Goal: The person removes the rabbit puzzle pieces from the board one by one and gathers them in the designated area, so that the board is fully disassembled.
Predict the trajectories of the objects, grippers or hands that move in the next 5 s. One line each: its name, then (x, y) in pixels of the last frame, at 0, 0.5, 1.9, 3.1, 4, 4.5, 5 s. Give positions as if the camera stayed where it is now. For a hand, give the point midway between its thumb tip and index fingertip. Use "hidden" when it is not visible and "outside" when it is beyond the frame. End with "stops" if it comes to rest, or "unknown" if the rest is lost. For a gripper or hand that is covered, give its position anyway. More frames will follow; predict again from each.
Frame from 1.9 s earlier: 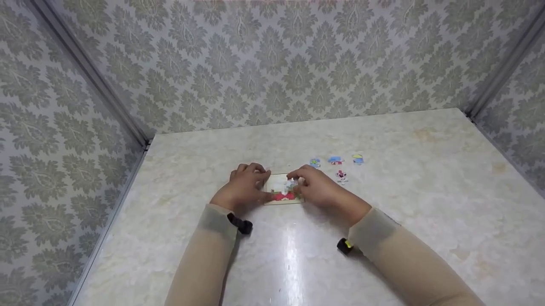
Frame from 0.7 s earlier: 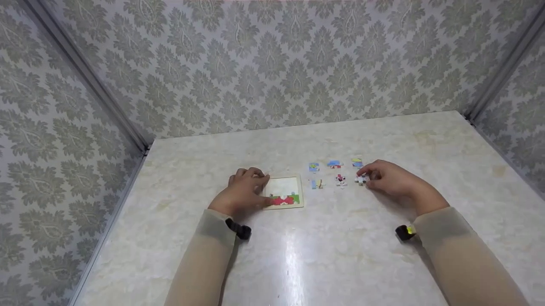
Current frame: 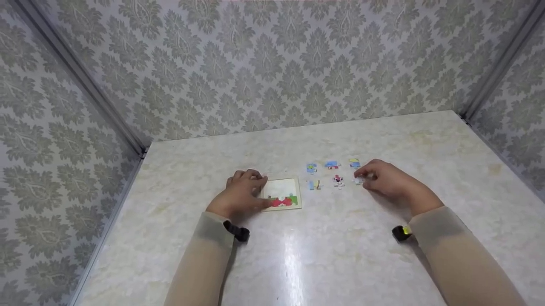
green corner puzzle piece with red right edge: (273, 201) (273, 201) (273, 201) (269, 201) (271, 200) (287, 191) (311, 192)
right hand: (352, 178) (344, 175) (268, 186) (265, 197) (268, 195) (284, 187) (306, 191)

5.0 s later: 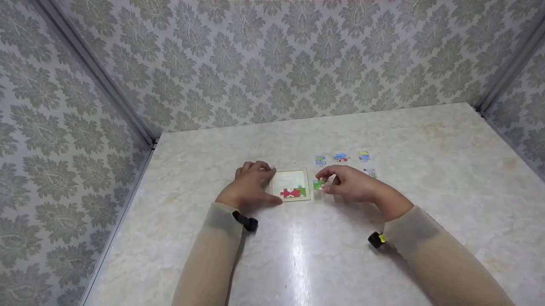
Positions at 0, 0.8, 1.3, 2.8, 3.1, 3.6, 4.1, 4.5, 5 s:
green corner puzzle piece with red right edge: (319, 184) (326, 195) stops
right hand: (314, 183) (321, 193) (319, 189) (279, 183) (283, 187) (284, 193) stops

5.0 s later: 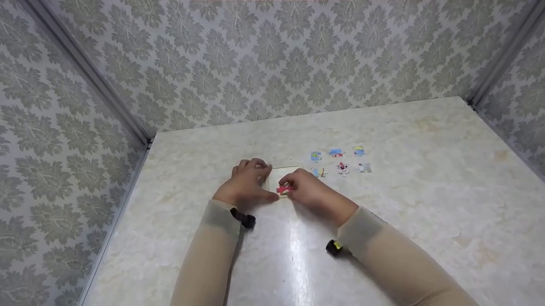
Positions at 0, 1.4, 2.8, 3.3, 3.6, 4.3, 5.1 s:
red puzzle piece: (284, 189) (343, 186) hidden hidden hidden hidden hidden
right hand: (280, 188) (337, 186) (316, 182) (294, 181) (288, 182) (288, 188) (289, 189)

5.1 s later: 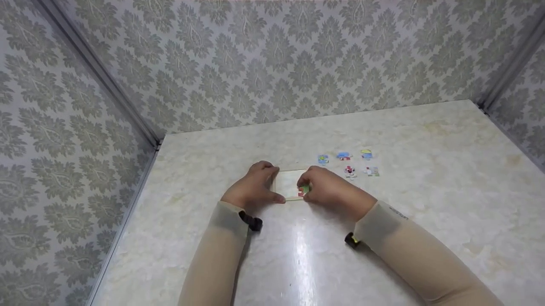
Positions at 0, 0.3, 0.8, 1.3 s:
green corner puzzle piece with red left edge: (304, 190) (307, 189) (331, 188) (364, 185)
right hand: (296, 192) (300, 191) (323, 189) (354, 186)

